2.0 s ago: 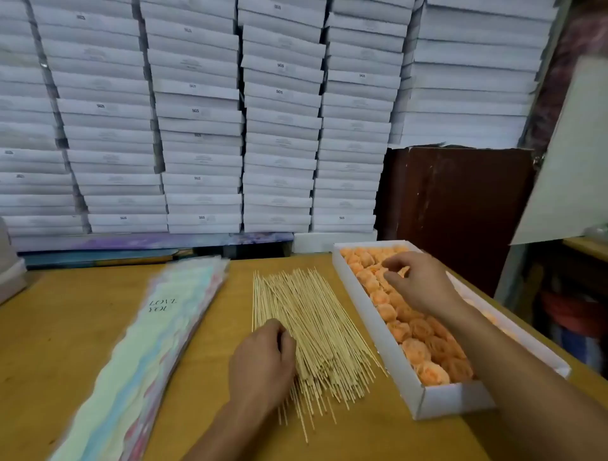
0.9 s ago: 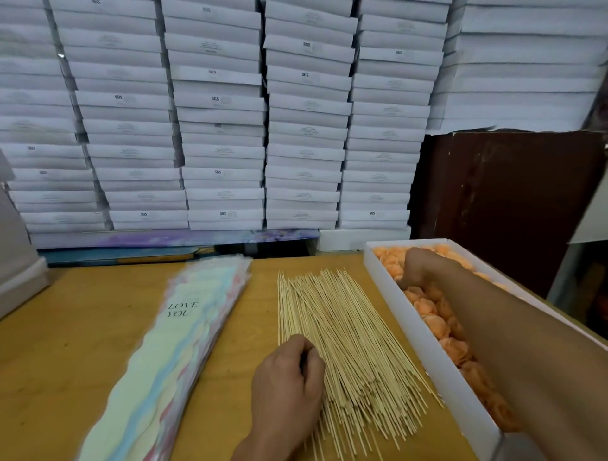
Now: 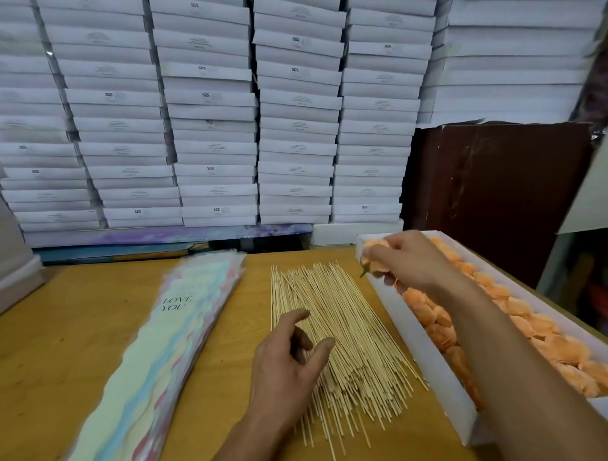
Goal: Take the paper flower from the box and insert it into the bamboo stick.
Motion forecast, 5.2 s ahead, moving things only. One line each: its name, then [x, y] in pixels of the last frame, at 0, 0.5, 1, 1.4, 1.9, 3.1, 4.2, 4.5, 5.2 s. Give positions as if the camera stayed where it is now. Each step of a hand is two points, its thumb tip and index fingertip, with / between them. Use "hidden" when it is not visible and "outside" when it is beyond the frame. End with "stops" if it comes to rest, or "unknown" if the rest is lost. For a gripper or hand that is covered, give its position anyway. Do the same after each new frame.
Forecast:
orange paper rose: [376, 255] [307, 334] [272, 313] [275, 313] [259, 295] [255, 288] stops
thin bamboo stick: hidden hidden hidden hidden [345, 345] [326, 372] stops
left hand: [335, 340]/[318, 314] [321, 342]/[327, 321] [283, 316]/[285, 318] [285, 314]/[287, 318] [268, 291]/[278, 296] [258, 277]/[274, 282] [262, 275]/[273, 281] stops
right hand: [364, 249]/[370, 265] [301, 301]/[312, 343] [310, 288]/[311, 289] [310, 288]/[314, 289] [319, 299]/[311, 295] [303, 335]/[300, 358] stops

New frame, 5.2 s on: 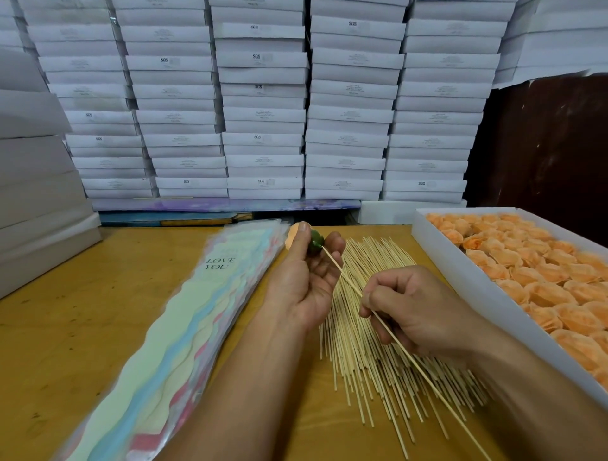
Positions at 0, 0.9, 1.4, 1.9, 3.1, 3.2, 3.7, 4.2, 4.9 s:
thin bamboo stick: [391, 335] [396, 337] [396, 338] [397, 339] [399, 341] [398, 342] [385, 349] [370, 353] [388, 343]
left hand: [315, 223]/[326, 234] [314, 223]/[328, 235] [317, 223]/[329, 235] [315, 224]/[328, 234] [323, 225]/[329, 233] [324, 226]/[331, 234] [323, 236]/[332, 241] [323, 242]/[333, 248] [326, 231]/[334, 245]
right hand: [363, 294]/[361, 316] [362, 294]/[360, 316] [363, 295]/[359, 317] [362, 296]/[359, 318] [364, 296]/[359, 317] [364, 297]/[357, 317] [355, 308]/[353, 324] [347, 317]/[347, 330] [353, 295]/[352, 314]

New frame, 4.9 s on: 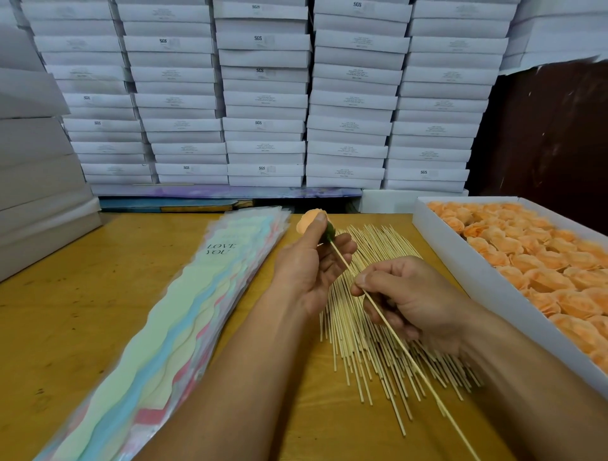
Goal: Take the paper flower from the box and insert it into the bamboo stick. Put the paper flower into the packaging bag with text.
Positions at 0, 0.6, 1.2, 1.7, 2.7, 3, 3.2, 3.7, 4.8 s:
orange paper rose: [314, 225] [342, 210] [348, 214] [349, 213] [348, 216] [348, 216] [349, 217] [362, 202] [313, 231]
thin bamboo stick: [388, 324] [387, 310] [387, 313] [387, 311] [388, 314] [388, 313] [387, 314] [392, 312] [393, 325]
clear and pale green LOVE YOU packaging bag: [173, 308] [173, 308] [173, 308] [173, 308] [208, 327] [247, 332] [261, 351] [364, 376] [355, 377]
left hand: [328, 215]/[336, 229] [323, 236]/[326, 241] [314, 266]/[322, 262] [214, 255]/[215, 252] [240, 248]/[245, 232] [270, 245]/[270, 234] [300, 270]/[277, 230] [350, 298]/[354, 282] [314, 259]/[329, 270]
right hand: [354, 278]/[352, 296] [364, 261]/[360, 278] [365, 264]/[359, 279] [366, 265]/[359, 278] [367, 267]/[360, 279] [368, 268]/[361, 281] [367, 268]/[360, 280] [377, 259]/[368, 270] [357, 283]/[355, 299]

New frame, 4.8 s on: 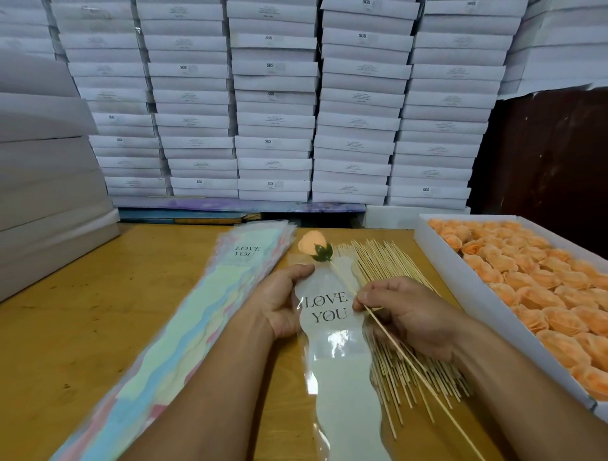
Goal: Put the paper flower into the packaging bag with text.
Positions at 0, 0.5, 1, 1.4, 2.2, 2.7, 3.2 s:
orange paper rose: [315, 246] [357, 222] [399, 166] [420, 155] [395, 150] [424, 130] [416, 138]
thin bamboo stick: [388, 336] [400, 319] [381, 226] [383, 212] [370, 211] [382, 203] [379, 208]
clear and pale green LOVE YOU packaging bag: [342, 371] [330, 376] [319, 376] [315, 369] [321, 368] [322, 368] [324, 373]
left hand: [317, 272]/[330, 282] [331, 283]/[337, 286] [342, 301]/[351, 293] [342, 304]/[352, 295] [344, 298]/[353, 297] stops
right hand: [355, 295]/[353, 310] [377, 269]/[370, 278] [383, 193]/[382, 198] [396, 184]/[392, 190] [377, 184]/[374, 192] [399, 169]/[393, 179] [394, 174]/[391, 180]

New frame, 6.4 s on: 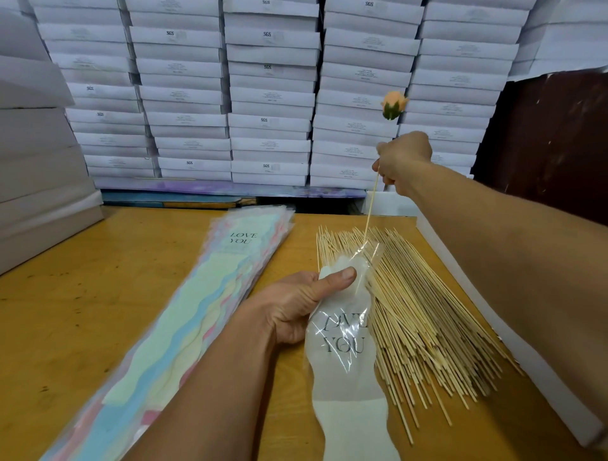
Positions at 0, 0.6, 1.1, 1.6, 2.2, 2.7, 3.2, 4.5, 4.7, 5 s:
orange paper rose: hidden hidden [369, 124] [344, 172] [333, 206] [352, 202] [358, 220] [364, 240] stops
thin bamboo stick: hidden hidden [358, 203] [345, 255] [348, 289] [351, 302] [347, 306] [369, 324] [366, 321] [341, 320]
clear and pale green LOVE YOU packaging bag: [349, 390] [353, 388] [357, 390] [353, 373] [338, 379] [329, 401] [347, 389] [388, 397] [382, 394] [336, 375]
left hand: [360, 278]/[363, 296] [356, 278]/[366, 295] [359, 275]/[366, 291] [342, 262]/[352, 266] [350, 274]/[360, 268] [360, 288]/[362, 276] [355, 272]/[357, 263] [354, 290]/[363, 261] [355, 287]/[366, 275] [354, 270]/[364, 270]

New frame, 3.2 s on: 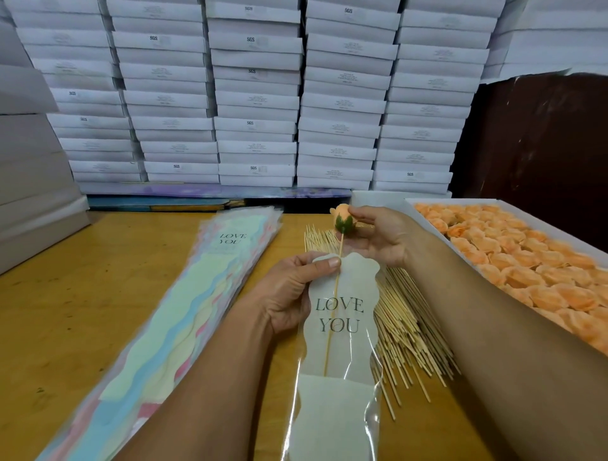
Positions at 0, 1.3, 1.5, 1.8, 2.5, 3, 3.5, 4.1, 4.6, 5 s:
orange paper rose: [343, 218] [348, 235] [350, 229] [349, 234] [348, 244] [340, 249] [330, 258] [287, 239] [263, 233] [266, 230]
thin bamboo stick: [334, 299] [355, 315] [352, 312] [329, 312] [343, 328] [335, 330] [325, 334] [300, 297] [279, 276] [280, 272]
clear and pale green LOVE YOU packaging bag: [335, 375] [373, 381] [368, 379] [325, 364] [348, 372] [352, 363] [327, 353] [321, 332] [310, 331] [311, 329]
left hand: [340, 265]/[343, 258] [340, 283]/[348, 256] [340, 280]/[351, 269] [339, 264]/[349, 264] [348, 277]/[363, 270] [342, 267]/[353, 262] [331, 256]/[343, 256] [289, 235]/[304, 242] [263, 227]/[275, 230] [257, 220]/[281, 230]
right hand: [345, 213]/[338, 222] [349, 230]/[346, 234] [352, 225]/[349, 225] [349, 228]/[346, 227] [355, 216]/[346, 233] [365, 203]/[342, 243] [372, 202]/[334, 232] [333, 229]/[326, 283] [328, 375]/[330, 389] [315, 365]/[306, 370]

